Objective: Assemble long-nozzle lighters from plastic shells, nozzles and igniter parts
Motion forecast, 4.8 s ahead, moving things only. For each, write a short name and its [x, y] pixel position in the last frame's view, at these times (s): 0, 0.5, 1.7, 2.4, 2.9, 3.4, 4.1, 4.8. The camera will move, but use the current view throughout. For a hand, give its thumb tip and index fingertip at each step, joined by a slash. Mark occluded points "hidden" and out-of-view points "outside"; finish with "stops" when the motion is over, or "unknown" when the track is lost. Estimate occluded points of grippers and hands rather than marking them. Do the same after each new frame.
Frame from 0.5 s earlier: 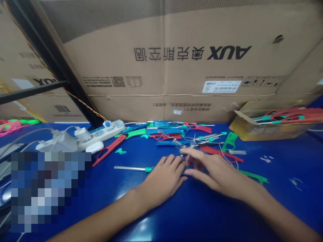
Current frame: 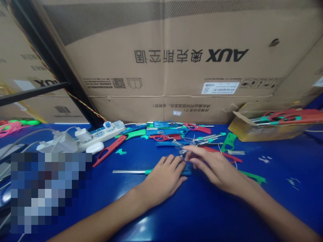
purple-handled screwdriver: [193, 160] [194, 157] [196, 157] [194, 158] [194, 158] [195, 158] [196, 158] [197, 155]
right hand: [194, 161]/[182, 149] [197, 157]/[185, 145] [194, 160]/[184, 147] [192, 163]/[182, 148] [192, 163]/[183, 148] [195, 158]/[184, 146] [198, 156]/[187, 146] [195, 158]/[191, 153]

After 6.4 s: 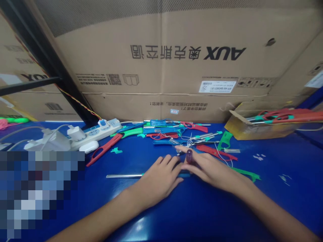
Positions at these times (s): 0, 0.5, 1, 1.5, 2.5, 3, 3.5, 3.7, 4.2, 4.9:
purple-handled screwdriver: [189, 158] [188, 151] [194, 149] [193, 150] [195, 148] [194, 149] [193, 149] [192, 149] stops
right hand: [183, 167]/[175, 148] [185, 162]/[179, 138] [191, 155]/[189, 142] [198, 151]/[187, 141] [196, 149]/[191, 144] [196, 150]/[187, 145] [199, 149]/[187, 141] [197, 153]/[185, 142] [192, 157]/[182, 141] [192, 157]/[182, 144]

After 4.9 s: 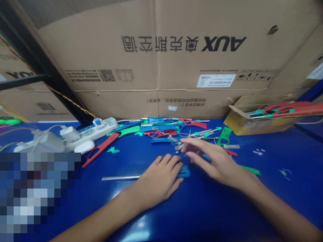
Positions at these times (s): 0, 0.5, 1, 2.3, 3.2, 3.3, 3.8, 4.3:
purple-handled screwdriver: [191, 149] [193, 147] [192, 147] [192, 147] [193, 148] [194, 148] [200, 148] [199, 157]
right hand: [191, 155]/[180, 142] [197, 147]/[185, 137] [198, 148]/[185, 140] [196, 150]/[184, 141] [196, 149]/[186, 144] [195, 150]/[186, 146] [191, 153]/[196, 149] [186, 162]/[190, 160]

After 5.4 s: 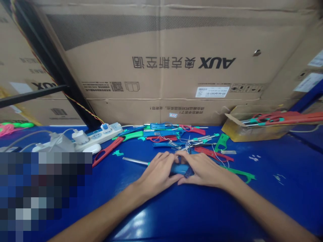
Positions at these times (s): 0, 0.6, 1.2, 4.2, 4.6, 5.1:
blue long-nozzle lighter: [164, 167] [167, 159] [164, 160] hidden hidden [304, 101]
purple-handled screwdriver: [188, 173] [191, 176] [188, 175] [253, 195] [251, 195] [241, 195]
left hand: [181, 176]/[177, 164] [166, 158]/[171, 152] [170, 161]/[175, 154] [66, 186]/[60, 175] [72, 175]/[58, 164] [147, 140]/[146, 133]
right hand: [178, 185]/[174, 159] [184, 169]/[172, 156] [177, 168]/[176, 162] [243, 180]/[238, 174] [237, 175]/[236, 178] [229, 178]/[227, 182]

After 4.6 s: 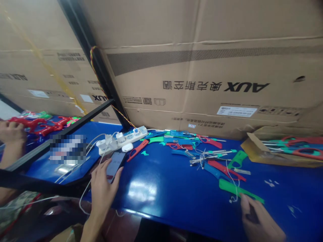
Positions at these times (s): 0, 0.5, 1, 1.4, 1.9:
purple-handled screwdriver: [252, 214] [244, 211] [242, 209] stops
left hand: [122, 167]/[114, 158] [168, 148]/[168, 141] [172, 141]/[174, 137] stops
right hand: [244, 195]/[242, 197] [235, 195]/[233, 197] [235, 197]/[230, 198] [234, 192]/[235, 198] [234, 194]/[234, 198]

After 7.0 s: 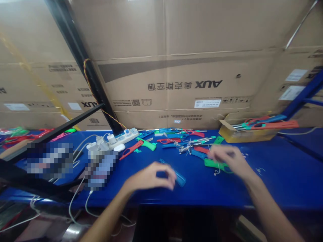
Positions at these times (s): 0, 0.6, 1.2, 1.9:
blue plastic lighter shell: [174, 174] [174, 175] [182, 165] [181, 165]
metal nozzle with green collar and wire: [203, 141] [200, 141] [199, 145] [193, 126]
left hand: [172, 189]/[174, 186] [170, 183]/[174, 168] [180, 160]/[181, 158] [171, 148]/[173, 143]
right hand: [203, 151]/[200, 149] [207, 139]/[201, 139] [205, 139]/[201, 139] [202, 131]/[200, 128]

